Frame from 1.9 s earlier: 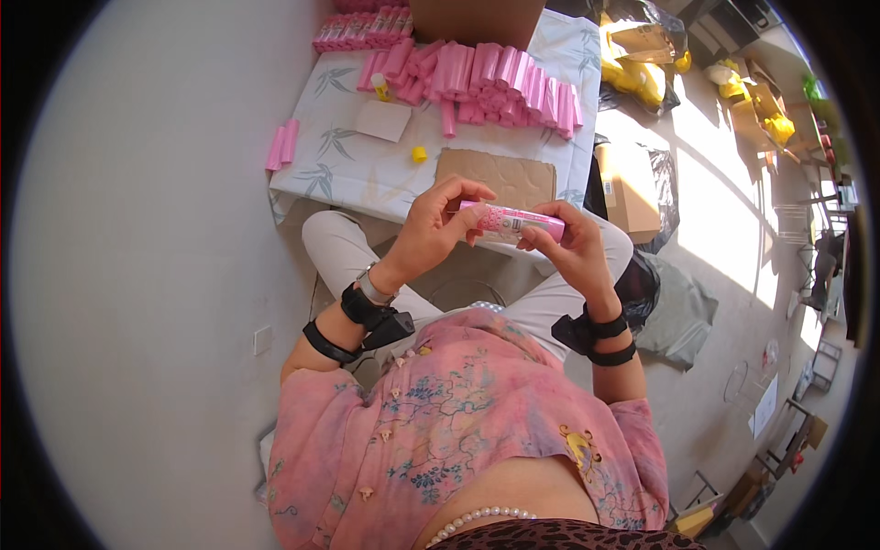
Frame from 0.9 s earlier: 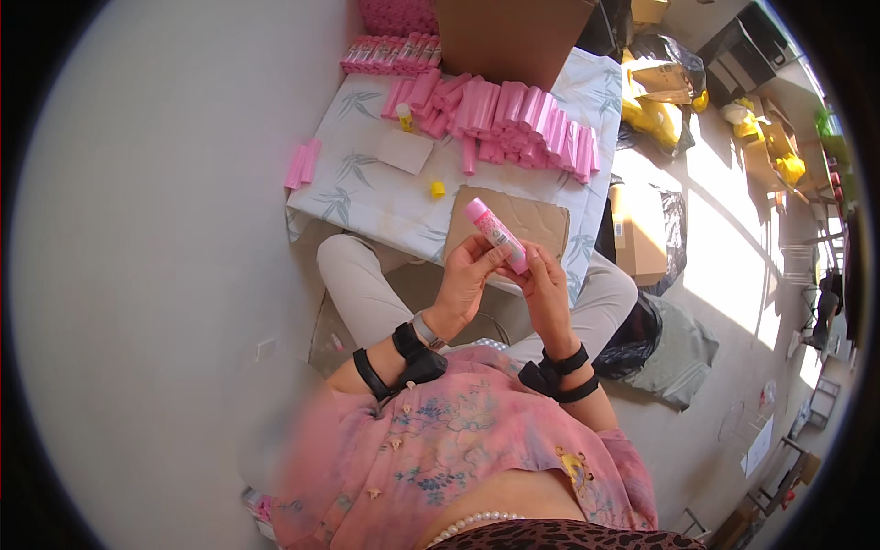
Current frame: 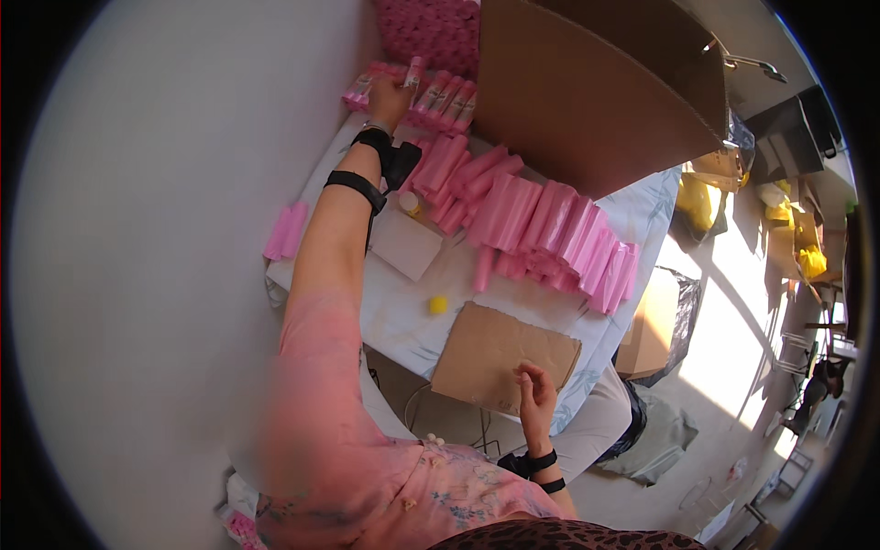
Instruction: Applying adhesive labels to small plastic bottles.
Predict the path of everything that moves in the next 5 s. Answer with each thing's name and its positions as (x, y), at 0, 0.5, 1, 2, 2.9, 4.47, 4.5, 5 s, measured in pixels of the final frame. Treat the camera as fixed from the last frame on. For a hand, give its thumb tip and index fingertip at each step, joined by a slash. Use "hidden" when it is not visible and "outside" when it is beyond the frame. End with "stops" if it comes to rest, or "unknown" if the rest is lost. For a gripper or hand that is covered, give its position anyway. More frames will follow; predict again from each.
left hand: (418, 82)/(405, 85) (452, 88)/(451, 83) (632, 393)/(621, 385) (449, 424)/(461, 403) (433, 413)/(442, 397) (430, 410)/(435, 396) (428, 408)/(432, 393) (499, 457)/(511, 411)
right hand: (524, 376)/(523, 366) (515, 386)/(513, 376) (492, 432)/(490, 421) outside outside outside outside (471, 407)/(463, 388)

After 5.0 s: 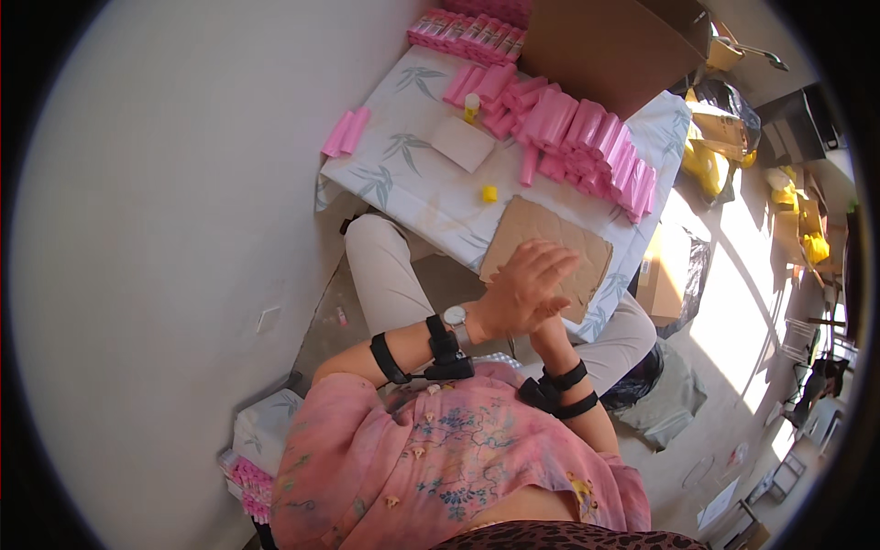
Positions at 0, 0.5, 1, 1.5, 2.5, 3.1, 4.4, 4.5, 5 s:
white paper label: (463, 143) (463, 143) (463, 143) (463, 143) (465, 146) (466, 149) (584, 314) stops
left hand: (569, 296)/(575, 253) (556, 282)/(563, 233) (460, 156)/(448, 162) (456, 150)/(445, 162) (455, 154)/(441, 162) (456, 150)/(444, 157) (567, 276)/(569, 278) stops
right hand: (522, 288)/(513, 274) (496, 271)/(487, 249) (512, 271)/(505, 258) (513, 279)/(503, 270) (526, 292)/(519, 280) (533, 301)/(527, 289) (577, 320)/(575, 298) (577, 325)/(574, 303) (586, 317)/(577, 299)

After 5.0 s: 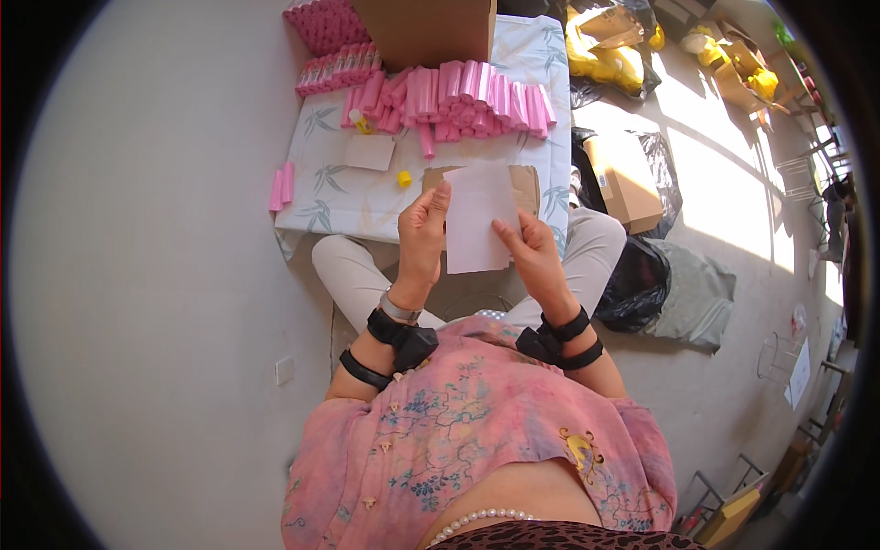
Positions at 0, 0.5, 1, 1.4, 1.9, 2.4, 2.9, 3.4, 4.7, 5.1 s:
white paper label: (481, 217) (485, 202) (489, 197) (490, 200) (478, 209) (477, 210) (477, 211) (478, 209) (481, 220) (481, 220)
left hand: (449, 190)/(461, 199) (459, 196)/(459, 199) (462, 196)/(465, 182) (468, 205)/(457, 180) (468, 189)/(471, 183) (462, 188)/(468, 183) (461, 187)/(468, 184) (465, 190)/(472, 185) (474, 179)/(482, 178) (472, 175)/(484, 175)
right hand: (496, 223)/(485, 214) (498, 211)/(488, 200) (503, 205)/(491, 192) (500, 208)/(494, 191) (490, 219)/(486, 203) (493, 219)/(488, 204) (491, 222)/(488, 204) (493, 220)/(490, 202) (487, 217)/(479, 208) (488, 215)/(480, 205)

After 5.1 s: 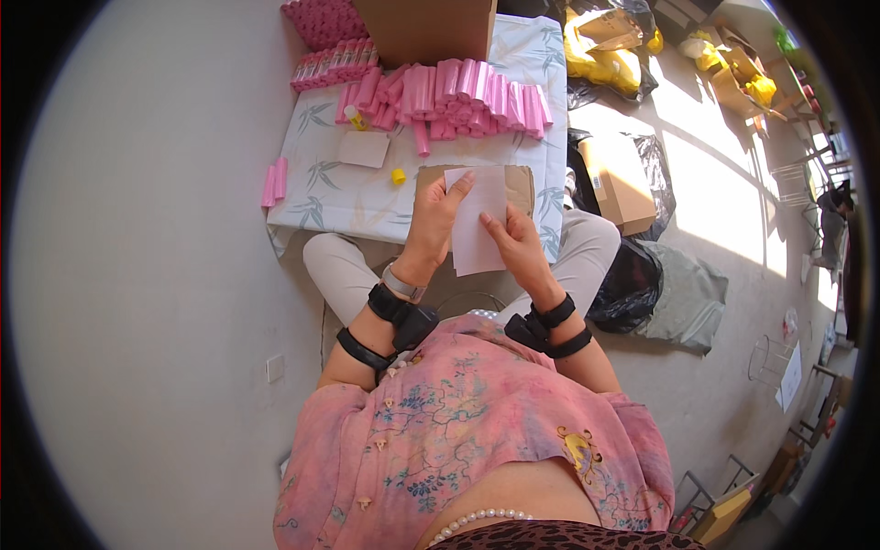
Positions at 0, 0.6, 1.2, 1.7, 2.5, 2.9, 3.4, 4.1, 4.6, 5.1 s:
white paper label: (476, 220) (477, 219) (485, 216) (486, 212) (489, 210) (500, 195) (495, 199) (474, 217) (475, 216) (494, 208)
left hand: (469, 174)/(480, 175) (467, 180)/(478, 179) (468, 172)/(483, 177) (464, 189)/(474, 196) (468, 215)/(456, 194) (446, 228)/(434, 211) (453, 212)/(446, 198) (469, 177)/(472, 176) (473, 178)/(474, 177) (483, 207)/(480, 204)
right hand: (483, 215)/(475, 204) (486, 219)/(477, 205) (490, 214)/(483, 202) (490, 210)/(484, 201) (494, 208)/(496, 195) (509, 204)/(508, 196) (498, 201)/(497, 189) (475, 218)/(475, 200) unknown

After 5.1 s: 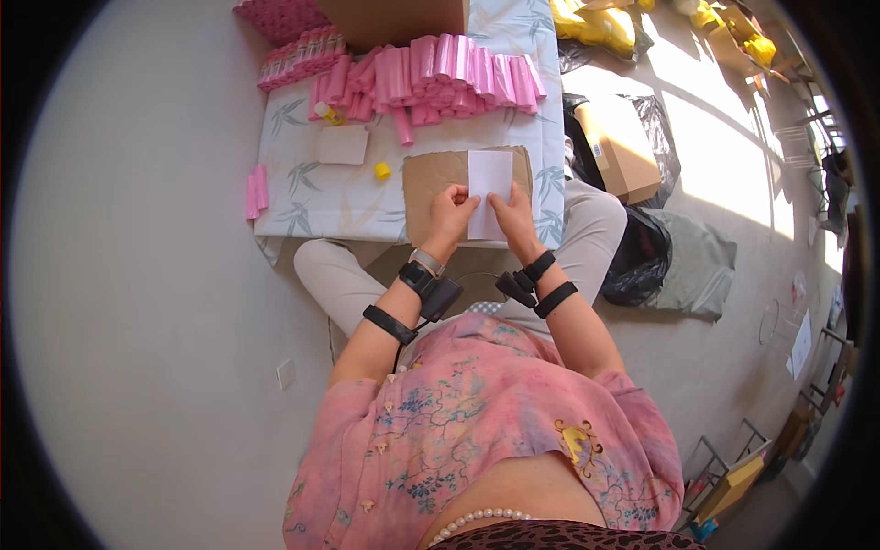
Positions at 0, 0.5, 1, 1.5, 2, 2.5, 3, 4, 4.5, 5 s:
yellow glue stick: (329, 114) (329, 114) (329, 114) (329, 114) (329, 114) (331, 116) (375, 99) (500, 171) stops
left hand: (478, 195)/(474, 191) (481, 194)/(475, 193) (482, 194)/(473, 190) (481, 193)/(478, 182) (478, 194)/(481, 183) (342, 124)/(315, 125) (378, 114)/(374, 110) (492, 186)/(490, 171) stops
right hand: (490, 194)/(492, 180) (499, 191)/(503, 182) (500, 191)/(506, 177) (499, 192)/(503, 176) (485, 209)/(484, 190) (487, 214)/(487, 195) (488, 215)/(490, 196) (478, 219)/(477, 202) stops

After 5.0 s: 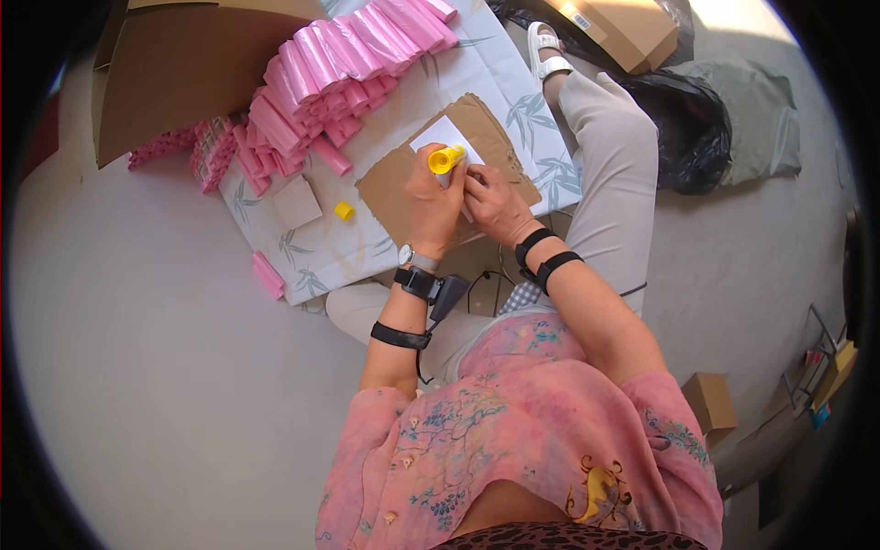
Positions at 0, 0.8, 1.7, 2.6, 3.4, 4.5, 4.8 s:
yellow glue stick: (445, 161) (421, 180) (445, 152) (419, 160) (418, 147) (411, 141) (422, 122)
left hand: (463, 161)/(446, 151) (439, 180)/(422, 170) (461, 154)/(443, 143) (441, 161)/(422, 151) (439, 149)/(421, 142) (432, 145)/(412, 138) (442, 127)/(424, 117)

